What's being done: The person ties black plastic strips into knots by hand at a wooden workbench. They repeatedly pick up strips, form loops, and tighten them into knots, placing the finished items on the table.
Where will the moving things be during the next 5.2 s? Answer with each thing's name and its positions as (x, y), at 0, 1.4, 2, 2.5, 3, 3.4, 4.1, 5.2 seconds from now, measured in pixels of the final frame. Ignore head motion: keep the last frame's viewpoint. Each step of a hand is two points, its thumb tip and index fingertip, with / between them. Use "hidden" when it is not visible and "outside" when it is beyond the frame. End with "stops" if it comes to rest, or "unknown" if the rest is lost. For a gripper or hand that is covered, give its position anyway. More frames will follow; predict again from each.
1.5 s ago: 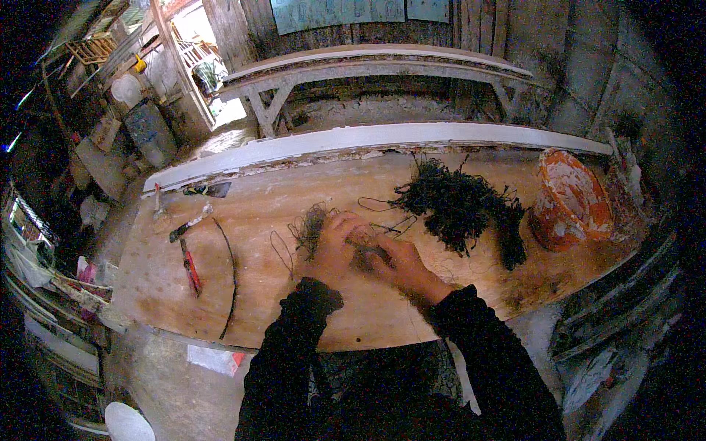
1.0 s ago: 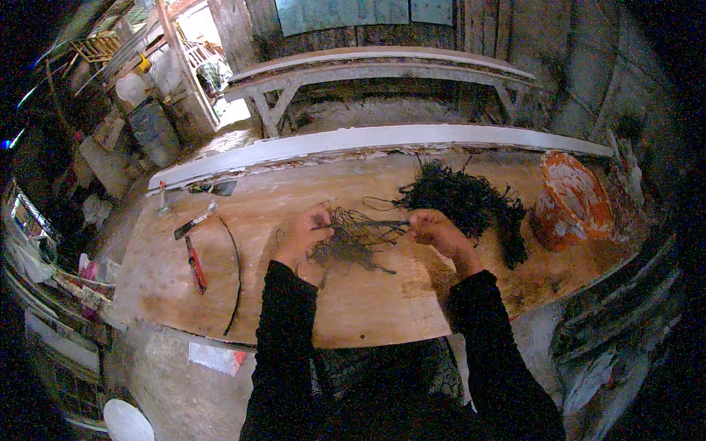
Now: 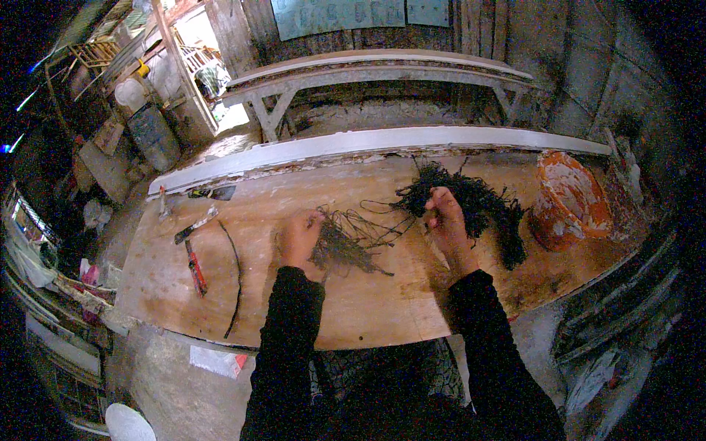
black plastic strip: (373, 222) (365, 214) (360, 213) (356, 216) (362, 215) (356, 215) (373, 220) (374, 214)
left hand: (320, 219)/(317, 216) (370, 234)/(373, 237) (366, 231)/(369, 235) (364, 229)/(364, 233) (371, 235)/(369, 237) (365, 229)/(363, 231) (370, 237)/(364, 235) (367, 235)/(365, 232)
right hand: (436, 194)/(431, 195) (376, 238)/(380, 241) (379, 248)/(374, 239) (381, 236)/(379, 233) (382, 237)/(379, 234) (378, 241)/(373, 236) (383, 233)/(382, 236) (382, 239)/(384, 235)

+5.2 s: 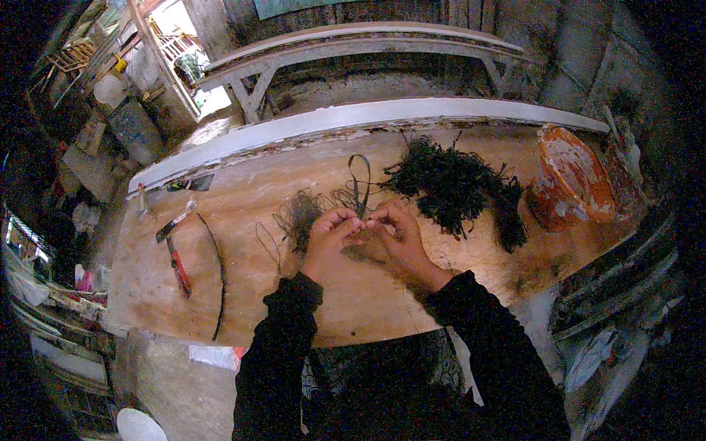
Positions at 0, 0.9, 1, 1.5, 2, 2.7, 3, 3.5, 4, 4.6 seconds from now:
black plastic strip: (361, 197) (361, 230) (362, 229) (359, 224) (378, 224) (372, 227) (368, 225) (365, 220) (365, 224) (359, 221)
left hand: (354, 221)/(352, 217) (368, 231)/(363, 220) (370, 234)/(366, 222) (365, 229)/(363, 218) (367, 237)/(373, 221) (364, 225)/(360, 222) (360, 222)/(359, 219) (361, 227)/(358, 220) (367, 227)/(364, 221) (360, 225)/(361, 226)

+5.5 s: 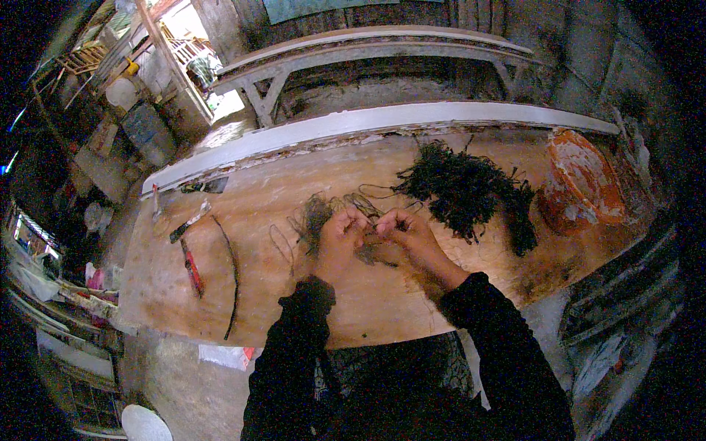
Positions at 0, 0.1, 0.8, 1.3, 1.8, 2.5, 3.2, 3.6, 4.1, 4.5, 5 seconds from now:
black plastic strip: (370, 218) (368, 219) (372, 230) (371, 235) (365, 235) (381, 220) (378, 217) (368, 214) (352, 224) (386, 216) (367, 210)
left hand: (366, 221)/(365, 223) (363, 220)/(363, 221) (378, 238)/(379, 227) (374, 237)/(373, 233) (359, 242)/(359, 240) (375, 247)/(373, 238) (372, 228)/(370, 210) (334, 207)/(333, 202) (335, 211)/(321, 199) (376, 234)/(364, 215) (345, 215)/(341, 212)
right hand: (378, 229)/(380, 228) (377, 228)/(382, 227) (380, 233)/(385, 225) (380, 232)/(385, 229) (376, 237)/(388, 234) (391, 232)/(388, 220) (395, 212)/(401, 213) (406, 215)/(392, 196) (383, 244)/(377, 242) (398, 211)/(400, 201) (398, 210)/(397, 203)

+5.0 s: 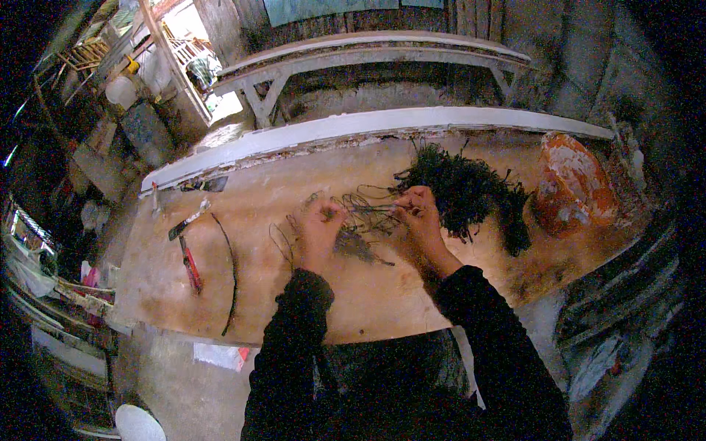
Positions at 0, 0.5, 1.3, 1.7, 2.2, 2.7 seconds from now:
black plastic strip: (368, 208) (360, 219) (356, 217) (354, 222) (403, 223) (344, 230)
left hand: (347, 213)/(343, 209) (337, 209)/(334, 205) (331, 210)/(325, 208) (335, 208)/(334, 205) (397, 254)/(392, 249) (332, 207)/(328, 205)
right hand: (398, 209)/(398, 203) (383, 233)/(383, 230) (384, 221)/(387, 221) (377, 238)/(375, 237) (406, 199)/(411, 194) (369, 251)/(367, 250)

